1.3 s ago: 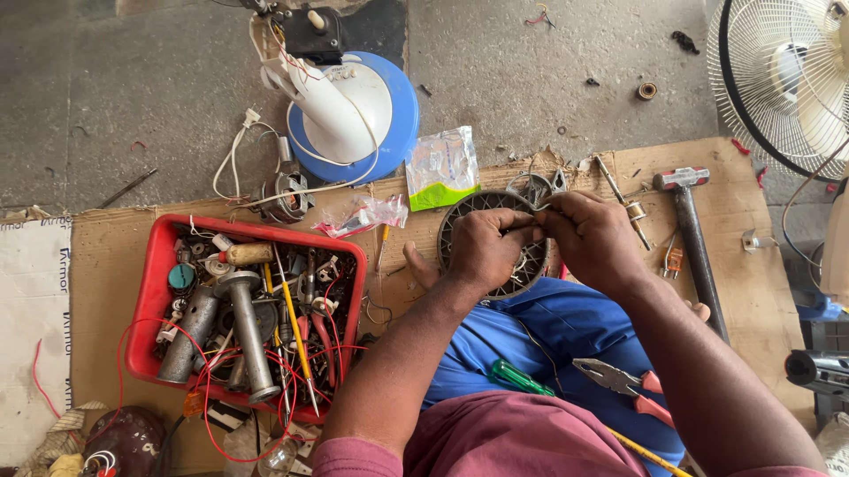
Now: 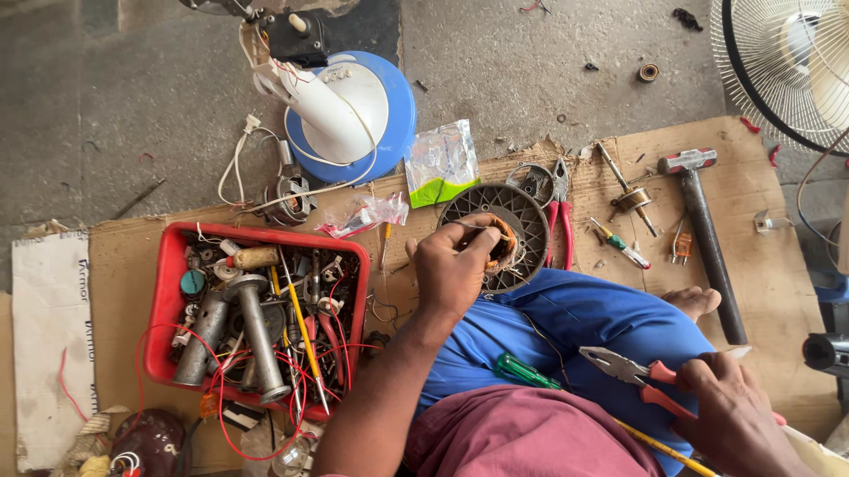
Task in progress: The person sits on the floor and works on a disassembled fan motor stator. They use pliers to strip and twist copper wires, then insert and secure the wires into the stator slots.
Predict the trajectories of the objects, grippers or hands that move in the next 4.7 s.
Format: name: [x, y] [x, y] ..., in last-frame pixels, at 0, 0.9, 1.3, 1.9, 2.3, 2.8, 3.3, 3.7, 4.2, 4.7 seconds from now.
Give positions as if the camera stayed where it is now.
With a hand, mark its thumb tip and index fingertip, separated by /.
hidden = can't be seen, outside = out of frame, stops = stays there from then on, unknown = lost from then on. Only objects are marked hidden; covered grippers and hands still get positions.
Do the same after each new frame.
pliers with salmon-red handles: [639, 376] [523, 321] [524, 317] [521, 317] [519, 316] [521, 311] stops
left hand: [495, 233]/[492, 226] [489, 261]/[484, 251] [495, 268]/[494, 261] [493, 268]/[491, 262] [488, 266]/[484, 259] [488, 264]/[485, 258] [488, 264]/[486, 259] [490, 267]/[487, 261] [490, 266]/[488, 260] [478, 265]/[477, 258]
right hand: [668, 416]/[682, 378] [546, 418]/[522, 389] [543, 419]/[523, 394] [541, 415]/[529, 396] [544, 415]/[526, 397] [546, 416]/[523, 391] [541, 414]/[523, 387] [536, 407]/[526, 389] [532, 407]/[521, 387] [541, 411]/[519, 381]

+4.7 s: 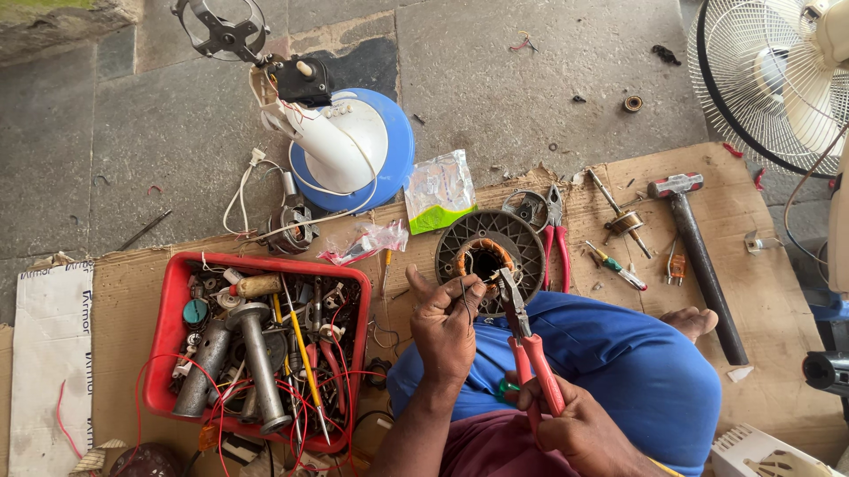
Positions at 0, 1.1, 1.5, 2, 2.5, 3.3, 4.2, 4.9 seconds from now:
pliers with salmon-red handles: [521, 333] [526, 328] [521, 316] [523, 314] [518, 330] [634, 399] [636, 400] [636, 383]
left hand: [477, 290]/[476, 283] [476, 284]/[473, 278] [492, 288]/[488, 281] [490, 284]/[488, 278] [467, 272]/[467, 265] [502, 295]/[492, 289] [479, 305]/[474, 313] [475, 297]/[474, 296]
right hand: [545, 438]/[522, 407] [563, 428]/[540, 402] [569, 423]/[532, 386] [571, 412]/[545, 390] [576, 431]/[532, 389] outside/[666, 455] outside/[672, 462] [591, 316]/[588, 293]

